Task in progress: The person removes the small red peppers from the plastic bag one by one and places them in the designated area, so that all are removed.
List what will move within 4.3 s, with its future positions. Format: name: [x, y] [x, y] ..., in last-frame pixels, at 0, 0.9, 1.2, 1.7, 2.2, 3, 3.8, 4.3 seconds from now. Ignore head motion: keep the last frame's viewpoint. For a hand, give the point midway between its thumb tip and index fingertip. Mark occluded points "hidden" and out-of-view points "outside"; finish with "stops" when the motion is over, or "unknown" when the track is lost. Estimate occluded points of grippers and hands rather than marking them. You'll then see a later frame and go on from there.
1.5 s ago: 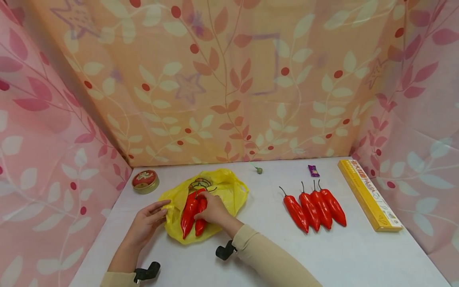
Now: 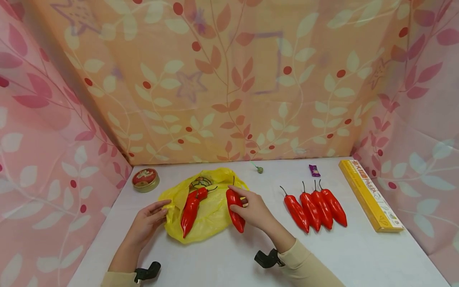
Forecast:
small red pepper: [235, 210] [275, 210] [283, 215] [290, 217] [287, 219] stops
right hand: [227, 198] [267, 198] [275, 203] [279, 202] [276, 198] [230, 186] [190, 200] [184, 207]

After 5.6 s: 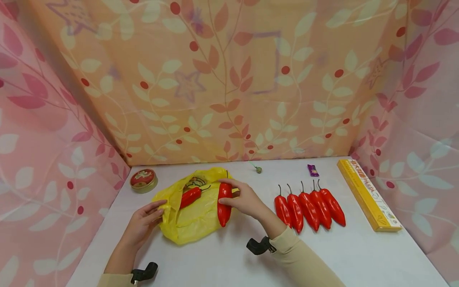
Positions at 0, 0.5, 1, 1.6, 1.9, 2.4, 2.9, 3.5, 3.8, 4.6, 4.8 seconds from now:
small red pepper: [224, 204] [250, 209] [266, 214] [272, 215] stops
small red pepper: [189, 198] [189, 198] [189, 198] [189, 198] [189, 198] [189, 198] [189, 198] [188, 198] [188, 198] [193, 201] [200, 199]
right hand: [217, 191] [246, 196] [262, 201] [266, 202] [262, 196] [236, 189] [200, 187] [192, 191] [192, 194] [196, 183] [198, 181]

